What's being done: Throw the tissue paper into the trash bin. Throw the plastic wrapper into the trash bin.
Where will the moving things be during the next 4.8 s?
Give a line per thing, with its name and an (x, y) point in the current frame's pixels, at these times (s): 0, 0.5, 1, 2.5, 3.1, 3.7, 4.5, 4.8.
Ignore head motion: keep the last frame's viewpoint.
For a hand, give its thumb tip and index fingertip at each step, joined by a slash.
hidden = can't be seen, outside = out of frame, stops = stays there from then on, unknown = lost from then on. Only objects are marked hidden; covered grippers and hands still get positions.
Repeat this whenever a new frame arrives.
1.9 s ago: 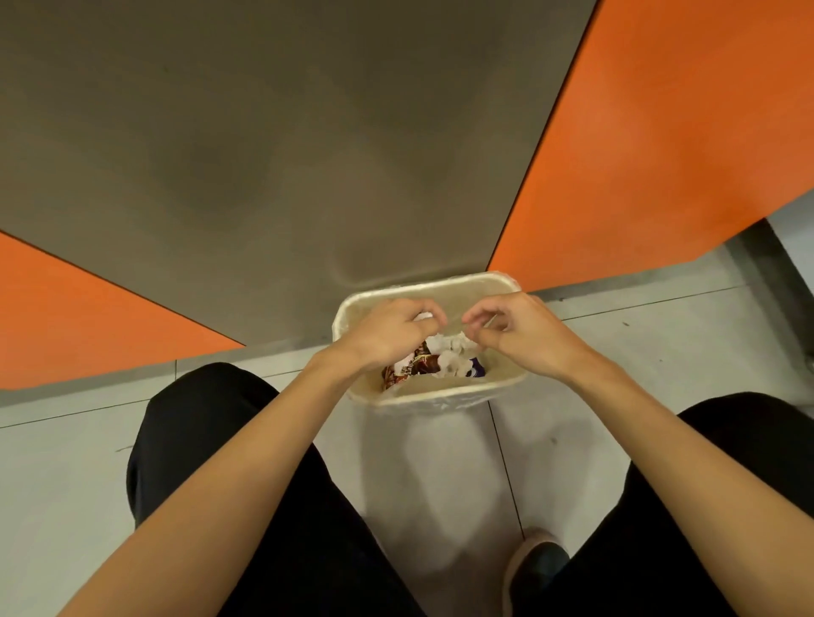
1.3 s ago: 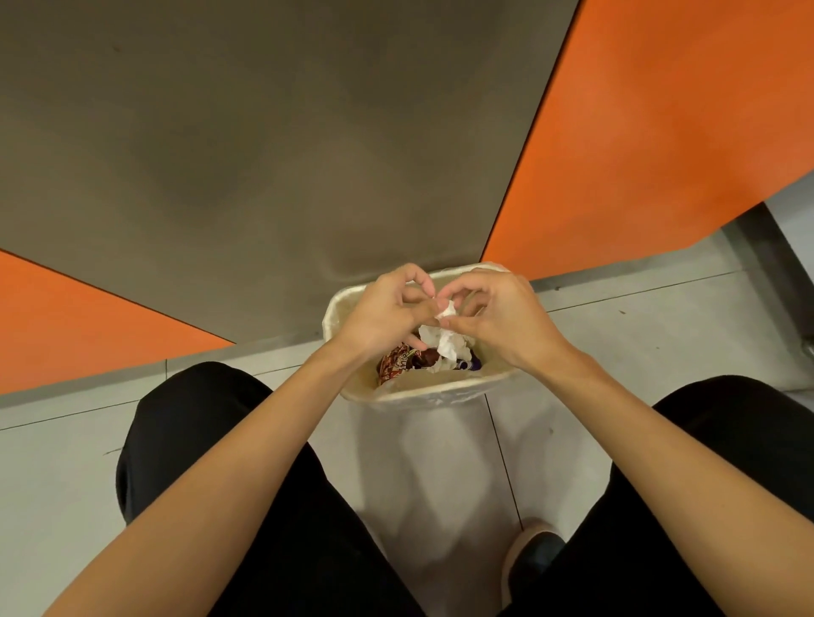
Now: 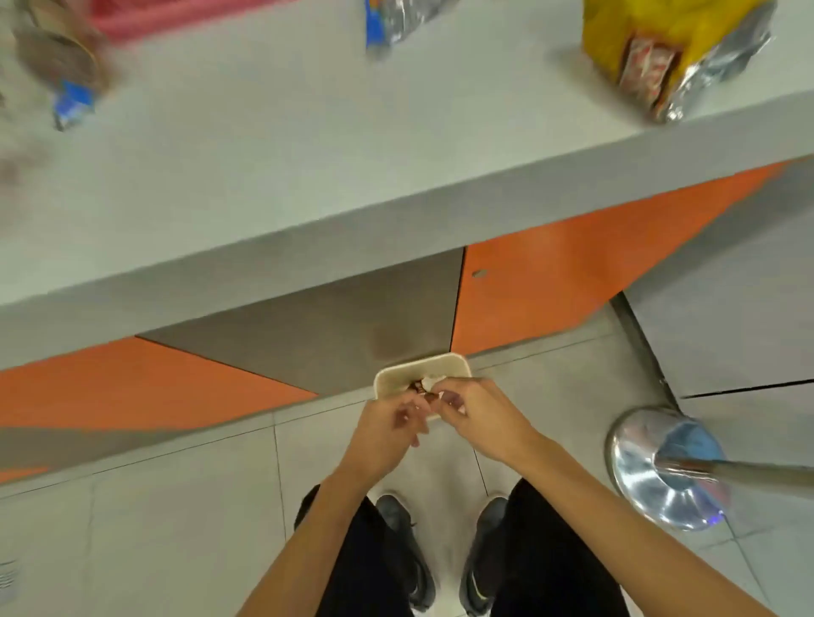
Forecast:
left hand: (414, 420)/(433, 419) (349, 516)/(305, 413) outside/(28, 472) outside outside outside outside outside
right hand: (436, 402)/(427, 396) (455, 483)/(426, 412) (149, 459)/(118, 455) outside outside outside outside outside

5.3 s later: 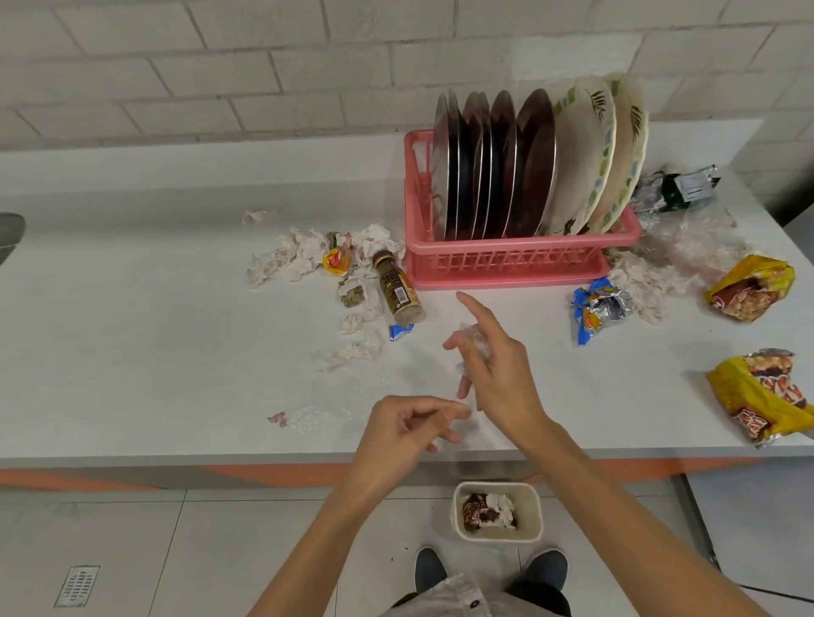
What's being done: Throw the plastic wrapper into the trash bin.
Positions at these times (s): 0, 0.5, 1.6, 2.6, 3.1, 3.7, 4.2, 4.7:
clear plastic wrapper: (474, 349) hidden hidden (428, 448) (450, 432) (475, 445) (550, 526) (622, 604)
clear plastic wrapper with pink print: (299, 417) (299, 417) (357, 379) (387, 411) (407, 414) (438, 464) (484, 515) (569, 592)
left hand: (449, 406)/(465, 401) (379, 437)/(364, 405) (379, 395)/(383, 399) (374, 406)/(387, 396) (420, 384)/(421, 392) (430, 443)/(458, 433) (479, 492)/(505, 499) (559, 598)/(581, 590)
right hand: (461, 332)/(459, 294) (443, 356)/(464, 399) (428, 414)/(401, 404) (387, 450)/(386, 461) (418, 441)/(412, 438) (441, 445)/(438, 442) (544, 468)/(559, 523) outside/(625, 584)

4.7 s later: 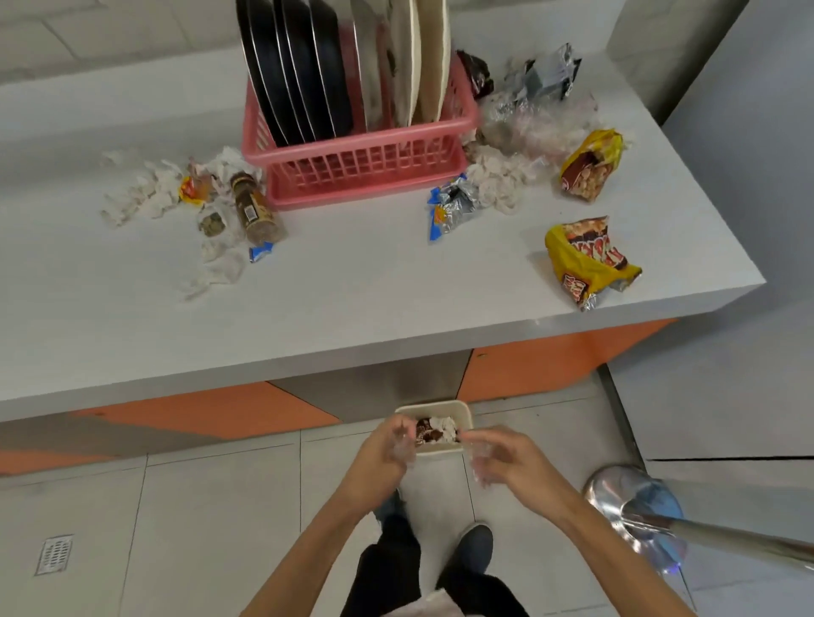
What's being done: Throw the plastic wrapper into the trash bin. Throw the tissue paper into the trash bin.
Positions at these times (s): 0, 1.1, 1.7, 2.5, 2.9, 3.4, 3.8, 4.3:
clear plastic wrapper: (481, 463) (454, 428) (439, 417) (440, 425) stops
clear plastic wrapper with pink print: (403, 449) (404, 414) (406, 433) (422, 428) stops
left hand: (404, 458)/(416, 447) (426, 415)/(412, 408) (421, 411)/(410, 406) (411, 446)/(417, 438) (418, 437)/(431, 438) (387, 404)/(398, 378) (314, 359)/(305, 326) (286, 376)/(294, 344)
right hand: (475, 462)/(458, 438) (455, 429)/(466, 429) (442, 417)/(447, 423) (448, 442)/(443, 441) (449, 443)/(443, 444) (452, 404)/(440, 404) (349, 346)/(337, 317) (250, 292)/(227, 269)

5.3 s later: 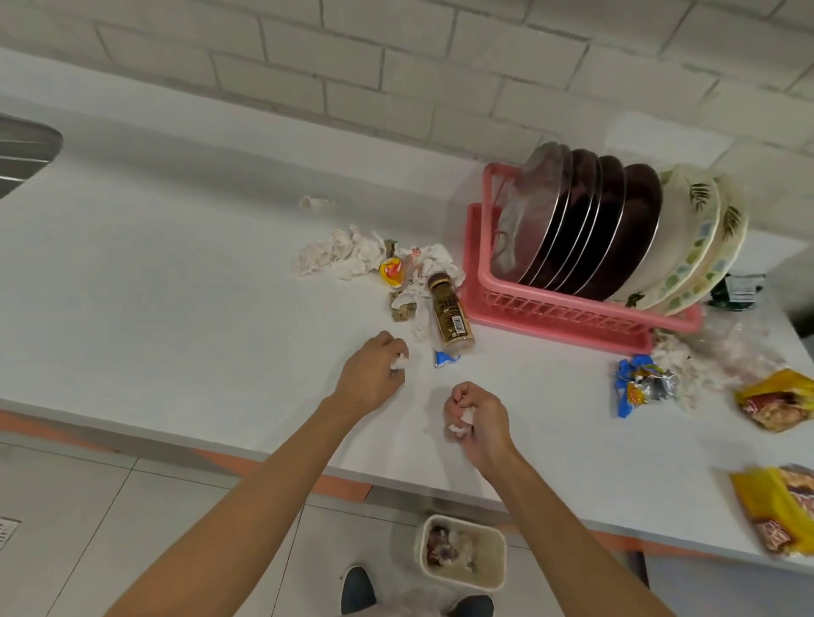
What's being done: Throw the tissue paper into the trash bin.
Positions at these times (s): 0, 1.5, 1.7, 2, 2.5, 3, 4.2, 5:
crumpled white tissue: (463, 421) (457, 408) (460, 417) (456, 420) (479, 515) outside (475, 555) (471, 549)
small white tissue wad: (399, 363) (422, 385) (397, 385) (416, 442) (447, 537) outside (442, 541) hidden
left hand: (398, 371)/(404, 359) (445, 384)/(456, 376) (417, 381)/(433, 380) (405, 388)/(423, 385) (463, 495)/(479, 509) outside (445, 542)/(442, 543) (495, 586)/(498, 594)
right hand: (461, 415)/(457, 405) (461, 370)/(441, 400) (464, 390)/(457, 405) (450, 401)/(439, 406) (472, 512)/(503, 544) outside (484, 547)/(485, 549) (518, 600)/outside

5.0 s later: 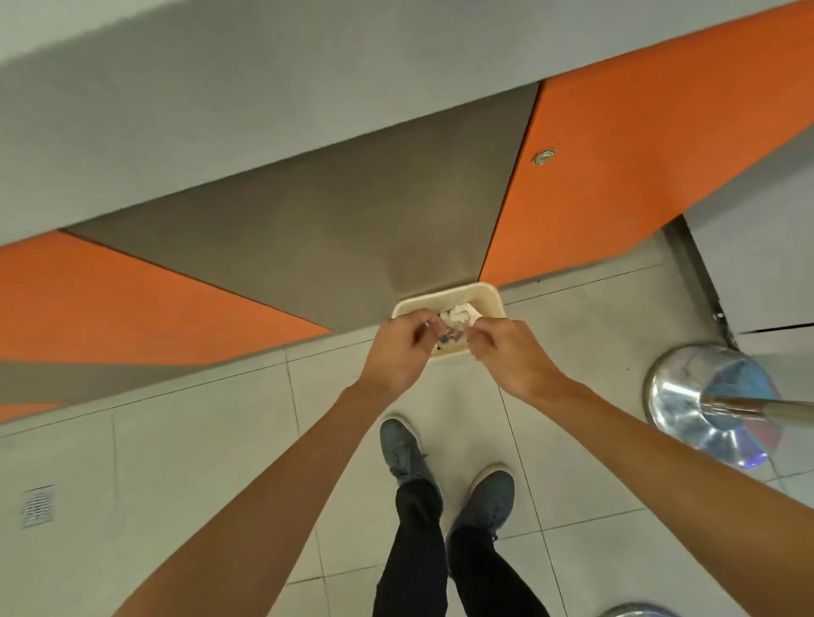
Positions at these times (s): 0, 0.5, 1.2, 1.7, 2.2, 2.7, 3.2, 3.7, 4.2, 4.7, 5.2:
left hand: (435, 327)/(445, 335) (262, 464)/(305, 412) unknown
right hand: (472, 329)/(474, 353) (388, 445)/(392, 424) unknown

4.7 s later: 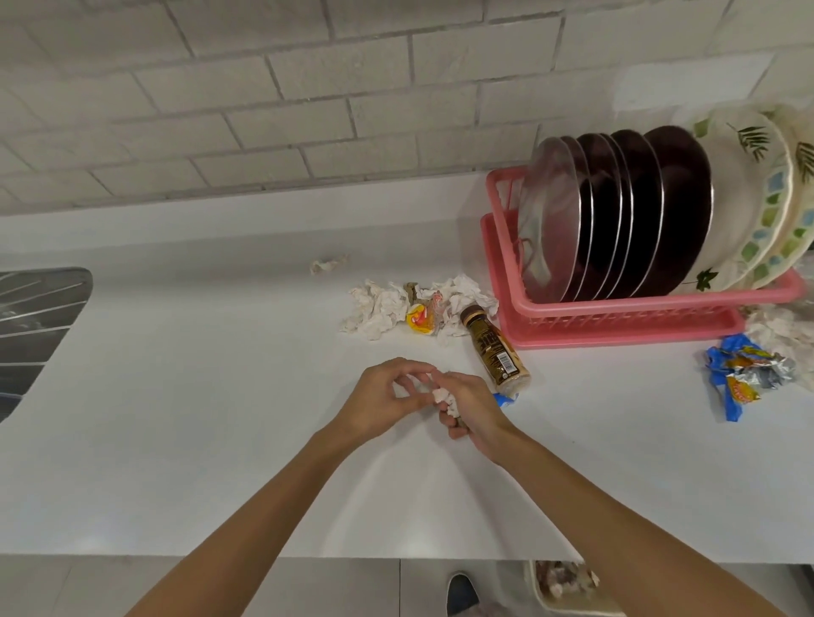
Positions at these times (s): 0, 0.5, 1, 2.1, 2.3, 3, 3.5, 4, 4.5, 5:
crumpled brown tissue: (458, 420) hidden hidden hidden hidden outside hidden hidden hidden hidden
crumpled white tissue: (446, 402) hidden hidden (509, 531) (583, 605) outside outside outside (615, 608) (612, 605)
small twisted white tissue: (327, 266) (327, 266) (322, 283) (462, 499) (512, 548) outside outside outside (586, 582) (594, 590)
left hand: (430, 399)/(435, 375) (328, 285)/(335, 270) (326, 289)/(329, 288) (460, 501)/(485, 490) (515, 552)/(536, 549) outside outside outside (583, 592)/(582, 593) (585, 596)/(593, 603)
right hand: (431, 373)/(429, 393) (413, 379)/(423, 392) (412, 375)/(423, 386) (486, 520)/(481, 531) (559, 595)/outside outside outside outside (621, 595)/(619, 595) (621, 591)/(620, 586)

